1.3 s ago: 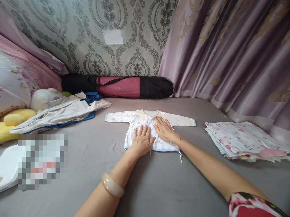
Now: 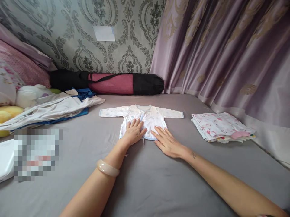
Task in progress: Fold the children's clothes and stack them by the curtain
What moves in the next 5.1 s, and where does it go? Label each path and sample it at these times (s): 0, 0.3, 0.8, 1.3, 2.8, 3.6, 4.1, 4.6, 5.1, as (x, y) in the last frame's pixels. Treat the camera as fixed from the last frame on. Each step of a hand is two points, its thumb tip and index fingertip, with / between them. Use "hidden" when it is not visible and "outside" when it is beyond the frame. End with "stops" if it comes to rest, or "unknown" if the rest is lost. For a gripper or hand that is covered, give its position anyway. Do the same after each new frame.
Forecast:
left hand: (146, 130)/(143, 123) (137, 120)/(138, 118) (125, 126)/(122, 130) (124, 131)/(120, 133) (119, 120)/(117, 126) (139, 127)/(133, 132) (122, 148)/(116, 151) (100, 134)/(99, 135) (113, 112)/(112, 114)
right hand: (155, 142)/(151, 132) (150, 141)/(147, 144) (129, 116)/(129, 115) (125, 111)/(129, 107) (131, 121)/(132, 114) (145, 115)/(144, 110) (145, 120)/(146, 115) (150, 113)/(148, 112) (155, 112)/(155, 108)

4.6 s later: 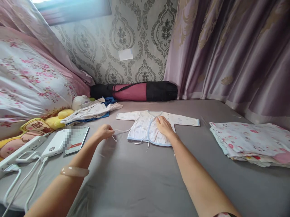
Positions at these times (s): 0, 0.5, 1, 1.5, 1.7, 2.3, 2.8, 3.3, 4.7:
left hand: (113, 133)/(113, 134) (125, 115)/(124, 117) (156, 131)/(157, 127) (158, 133)/(156, 126) (157, 133)/(156, 126) (158, 133)/(156, 125) (158, 133)/(156, 125) (157, 133)/(156, 126) (155, 130)/(154, 124)
right hand: (158, 118)/(157, 117) (164, 117)/(165, 114) (162, 122)/(159, 119) (160, 121)/(158, 121) (158, 117)/(155, 116) (158, 118)/(156, 117) (159, 119)/(157, 118) (155, 117)/(152, 116) (156, 115)/(159, 112)

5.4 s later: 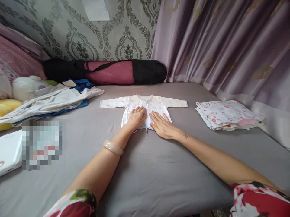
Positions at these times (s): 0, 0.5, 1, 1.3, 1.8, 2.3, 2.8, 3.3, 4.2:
left hand: (145, 113)/(146, 111) (137, 111)/(141, 106) (147, 114)/(138, 107) (148, 113)/(139, 107) (142, 112)/(139, 108) (145, 115)/(144, 109) (143, 115)/(142, 110) (142, 113)/(136, 107) (140, 111)/(137, 109)
right hand: (151, 124)/(149, 115) (143, 125)/(138, 125) (133, 103)/(133, 101) (129, 100)/(130, 97) (146, 98)/(145, 94) (149, 114)/(148, 108) (146, 119)/(144, 111) (155, 111)/(157, 105) (161, 102)/(161, 105)

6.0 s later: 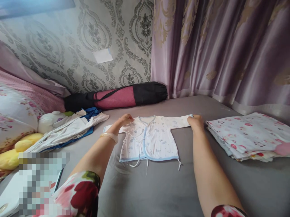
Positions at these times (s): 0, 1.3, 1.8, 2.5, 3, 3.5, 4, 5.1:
left hand: (133, 120)/(132, 120) (167, 128)/(163, 119) (147, 128)/(144, 120) (147, 129)/(147, 121) (147, 129)/(146, 122) (147, 129)/(146, 123) (147, 130)/(145, 124) (110, 129)/(104, 129)
right hand: (189, 120)/(188, 119) (168, 108)/(166, 108) (154, 112)/(152, 115) (156, 118)/(154, 116) (149, 126)/(150, 121) (155, 124)/(159, 118) (157, 123)/(163, 118) (153, 124)/(158, 118)

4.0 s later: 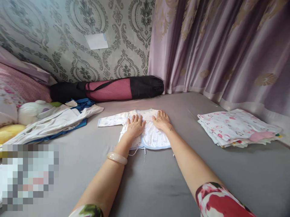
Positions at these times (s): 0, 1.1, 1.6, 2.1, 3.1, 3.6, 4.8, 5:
left hand: (144, 122)/(142, 116) (106, 121)/(99, 121) (104, 122)/(102, 119) (101, 111)/(100, 110) (131, 104)/(135, 107) (129, 117)/(131, 112) (138, 116)/(141, 112) (140, 118)/(140, 114)
right hand: (154, 116)/(160, 111) (150, 117)/(154, 112) (131, 119)/(131, 113) (123, 120)/(126, 114) (146, 110)/(142, 112) (146, 113)/(145, 115) (144, 116)/(142, 112) (142, 119)/(141, 114)

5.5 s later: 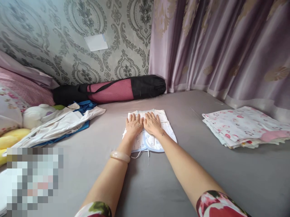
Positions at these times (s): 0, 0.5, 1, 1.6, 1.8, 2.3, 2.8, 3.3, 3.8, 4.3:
left hand: (142, 119)/(139, 115) (141, 118)/(136, 115) (139, 119)/(133, 115) (139, 118)/(134, 115) (141, 117)/(137, 112) (144, 120)/(142, 114) (143, 119)/(139, 115) (138, 119)/(135, 116) (136, 119)/(135, 118) (130, 122)/(128, 119)
right hand: (145, 119)/(145, 114) (148, 117)/(150, 113) (150, 117)/(151, 113) (150, 117)/(151, 113) (148, 117)/(149, 111) (147, 119)/(146, 115) (147, 118)/(150, 113) (153, 116)/(156, 111) (153, 116)/(155, 112) (158, 115)/(160, 111)

